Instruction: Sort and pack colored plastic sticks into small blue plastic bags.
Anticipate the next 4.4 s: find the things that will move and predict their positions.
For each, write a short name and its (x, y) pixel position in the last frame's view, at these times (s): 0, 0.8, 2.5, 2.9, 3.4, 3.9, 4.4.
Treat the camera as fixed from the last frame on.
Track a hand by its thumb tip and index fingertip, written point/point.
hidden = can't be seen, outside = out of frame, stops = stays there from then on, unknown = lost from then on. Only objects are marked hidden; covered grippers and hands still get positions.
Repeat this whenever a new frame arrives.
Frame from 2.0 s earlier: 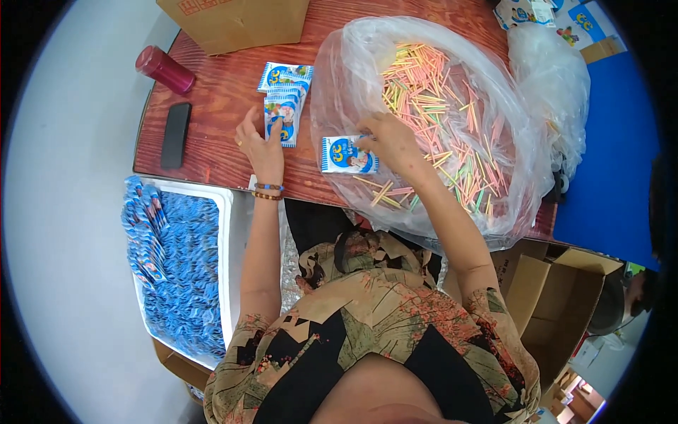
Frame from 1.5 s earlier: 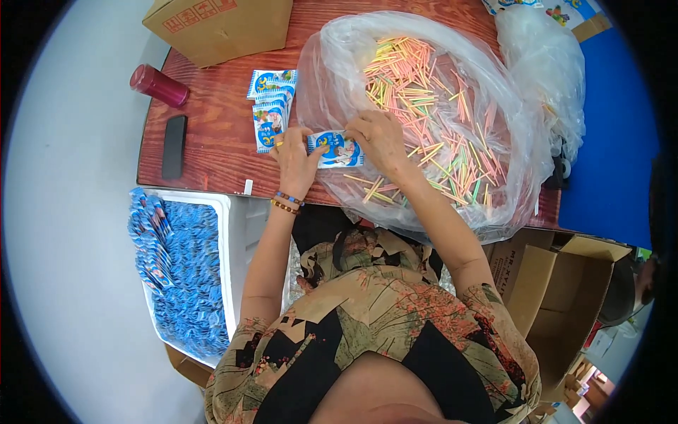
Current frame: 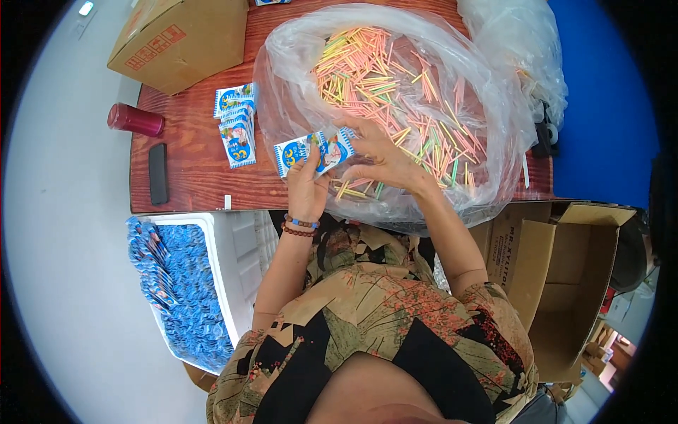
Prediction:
small blue printed bag: (329, 152) (323, 157) (324, 162) (324, 162) (325, 162) (325, 162) (332, 137)
bunch of colored plastic sticks: hidden hidden (385, 88) (380, 94) (400, 86) (378, 101) (383, 105)
right hand: (347, 170)/(340, 152) (380, 97)/(373, 80) (378, 95)/(379, 92) (375, 99)/(376, 86) (397, 79)/(395, 80) (370, 105)/(371, 102) (402, 82)/(387, 86)

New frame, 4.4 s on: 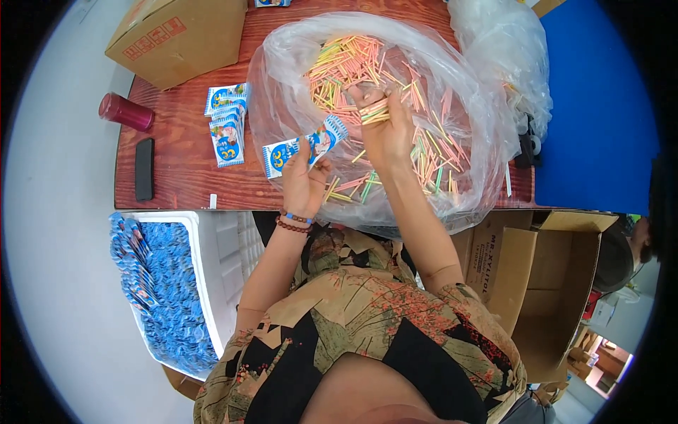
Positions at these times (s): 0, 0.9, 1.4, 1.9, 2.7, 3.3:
small blue printed bag: (323, 140) (328, 146) (325, 144) (320, 153) stops
bunch of colored plastic sticks: (375, 111) (363, 124) (345, 133) hidden hidden hidden
right hand: (395, 90)/(381, 93) (376, 110)/(354, 104) (374, 107)/(351, 104) (375, 92)/(375, 94) (357, 98)/(358, 94) (362, 92)/(365, 95)

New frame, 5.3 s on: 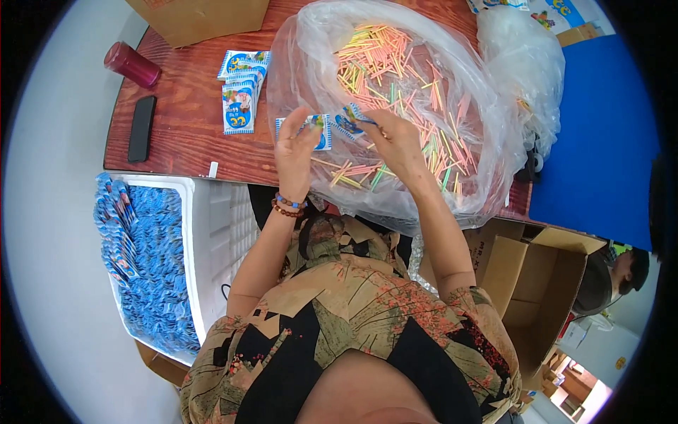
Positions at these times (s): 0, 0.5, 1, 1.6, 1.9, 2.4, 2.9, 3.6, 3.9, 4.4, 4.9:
small blue printed bag: (352, 122) (297, 119) (239, 110) stops
small blue printed bag: (304, 132) (304, 132) (304, 132) (302, 118) (315, 120) (345, 129) (352, 130) (348, 139) (346, 134) (326, 143) (329, 143)
left hand: (309, 125)/(303, 108) (295, 130)/(296, 122) (250, 133)/(225, 117) (238, 132)/(215, 120) (277, 125)/(261, 108) (321, 127)/(322, 123) (315, 124)/(320, 122) (320, 128)/(328, 125) (316, 130)/(325, 128) (309, 138)/(317, 135) (312, 138)/(319, 134)
right hand: (371, 123)/(364, 112) (300, 115)/(297, 111) (254, 96)/(261, 89) (316, 119)/(321, 115) (328, 115)/(327, 114) (350, 127)/(347, 126) (368, 124)/(367, 130) (353, 159)/(344, 141) (365, 142)/(352, 130) (368, 44)/(375, 40) (370, 46)/(375, 46)

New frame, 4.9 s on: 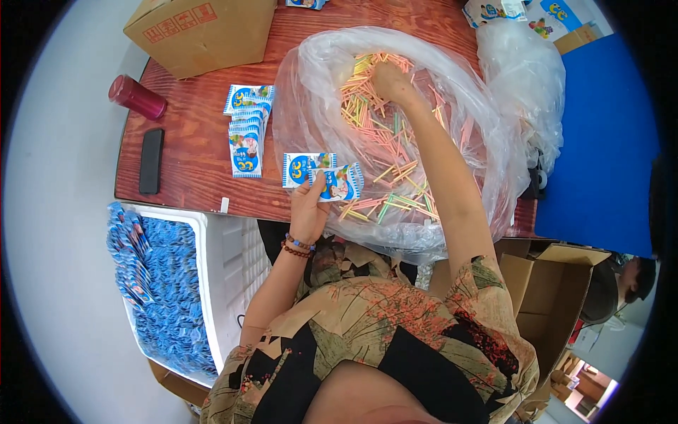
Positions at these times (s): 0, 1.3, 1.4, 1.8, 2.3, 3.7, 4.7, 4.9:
small blue printed bag: (337, 183) (330, 177) (329, 176) (330, 177) (337, 175) (338, 166) (303, 168) (276, 172)
left hand: (320, 174)/(327, 170) (311, 170)/(320, 169) (310, 170)/(319, 169) (312, 169)/(320, 168) (317, 168)/(325, 165) (317, 162)/(331, 154) (310, 175)/(305, 160) (270, 171)/(271, 167)
right hand: (374, 75)/(379, 74) (409, 104)/(402, 99) (409, 106)/(402, 101) (407, 108)/(399, 99) (390, 119)/(390, 107) (369, 162)/(364, 137) (317, 162)/(312, 160) (285, 165)/(292, 168)

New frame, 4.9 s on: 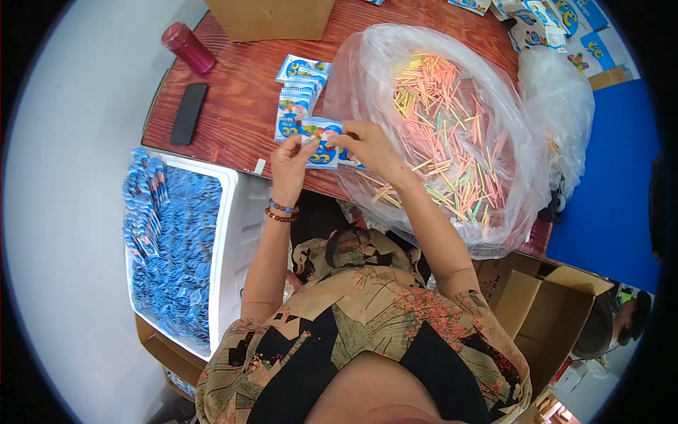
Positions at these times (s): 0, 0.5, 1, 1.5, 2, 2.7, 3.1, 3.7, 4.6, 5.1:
small blue printed bag: (321, 142) (292, 127) stops
small blue printed bag: (352, 157) (352, 157) (354, 144) (371, 146) (376, 159) (377, 157) (385, 158) (366, 161) stops
bunch of colored plastic sticks: hidden hidden hidden hidden hidden hidden hidden hidden (410, 65) (424, 62)
left hand: (314, 141)/(315, 138) (298, 144)/(278, 125) (294, 143)/(271, 125) (360, 140)/(360, 134) (363, 152)/(365, 147) (354, 145)/(359, 145) (363, 145)/(372, 145) (349, 151)/(361, 153) stops
right hand: (330, 138)/(335, 143) (347, 129)/(352, 123) (370, 137)/(373, 135) (385, 144)/(381, 146) (385, 157)/(383, 155) (404, 154)/(402, 154) (382, 186)/(380, 165) (412, 82)/(410, 77) (408, 75)/(407, 68) (418, 66)/(417, 59)

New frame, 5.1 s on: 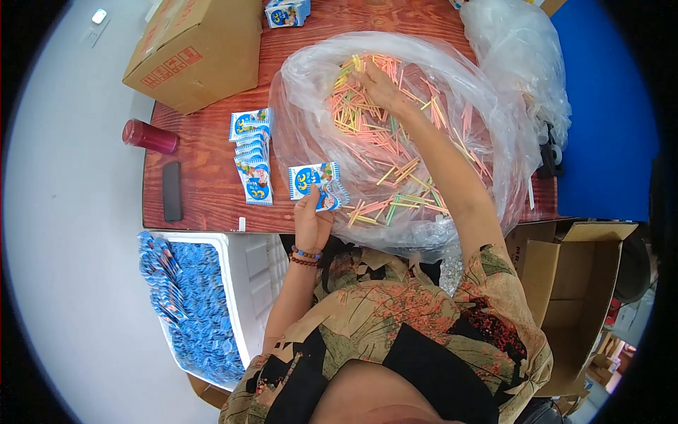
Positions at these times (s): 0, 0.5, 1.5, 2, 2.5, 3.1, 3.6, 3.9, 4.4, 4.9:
small blue printed bag: (329, 195) (327, 195) (328, 195) (323, 189) (353, 174) (351, 177) (348, 172) (343, 172) (342, 169) (333, 157)
bunch of colored plastic sticks: (358, 65) (384, 121) (401, 125) (421, 129) (397, 144) (391, 158) (375, 162) hidden hidden hidden
left hand: (312, 186)/(324, 184) (310, 187)/(321, 184) (310, 186)/(321, 182) (308, 185)/(318, 183) (329, 172)/(340, 173) (331, 172)/(345, 172) (328, 171)/(340, 168) (323, 171)/(334, 163) (325, 167)/(338, 154) (313, 165)/(323, 154)
right hand: (353, 72)/(351, 64) (380, 126)/(383, 122) (395, 134)/(393, 129) (421, 121)/(407, 118) (404, 135)/(388, 123) (395, 151)/(388, 145) (371, 164)/(360, 139) (352, 163)/(340, 130) (342, 164)/(321, 140) (361, 151)/(356, 144)

